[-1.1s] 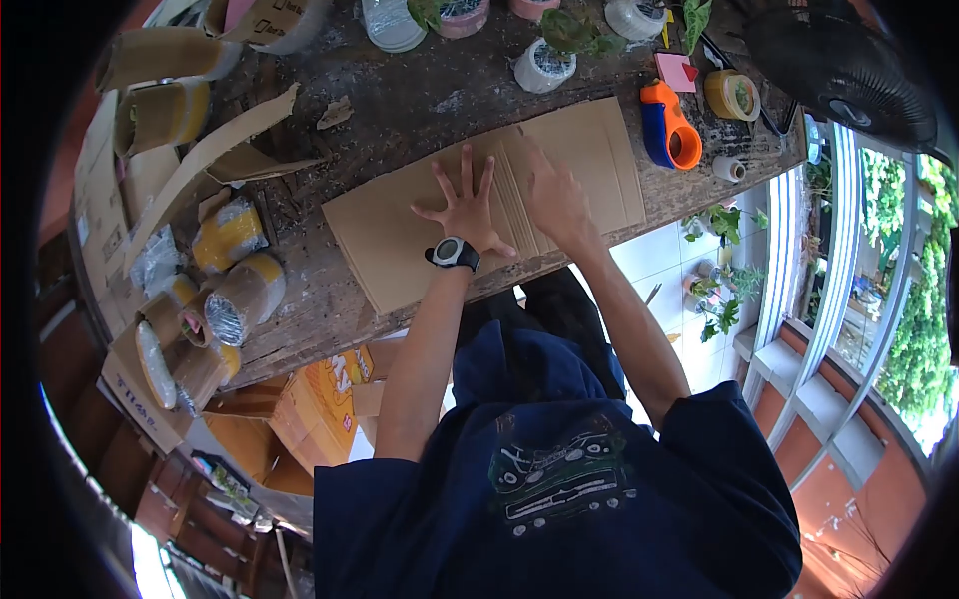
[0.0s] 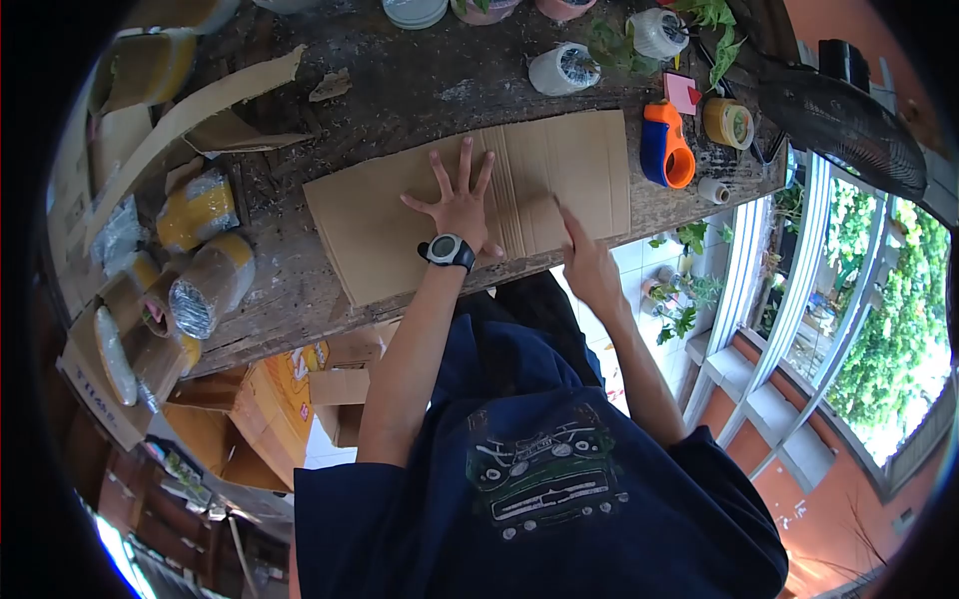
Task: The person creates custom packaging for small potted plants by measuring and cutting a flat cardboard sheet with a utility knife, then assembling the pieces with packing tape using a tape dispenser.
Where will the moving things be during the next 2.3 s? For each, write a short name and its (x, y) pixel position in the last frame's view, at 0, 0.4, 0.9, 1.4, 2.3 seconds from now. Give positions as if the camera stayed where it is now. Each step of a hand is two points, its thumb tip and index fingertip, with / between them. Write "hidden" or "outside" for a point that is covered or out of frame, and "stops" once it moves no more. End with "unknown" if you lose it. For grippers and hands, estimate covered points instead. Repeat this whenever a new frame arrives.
utility knife: (563, 214) (555, 143) (567, 140) (579, 134) (619, 156)
right hand: (565, 248)/(568, 207) (566, 197)/(565, 158) (573, 177)/(573, 139) (586, 182)/(586, 147) (624, 187)/(623, 151)

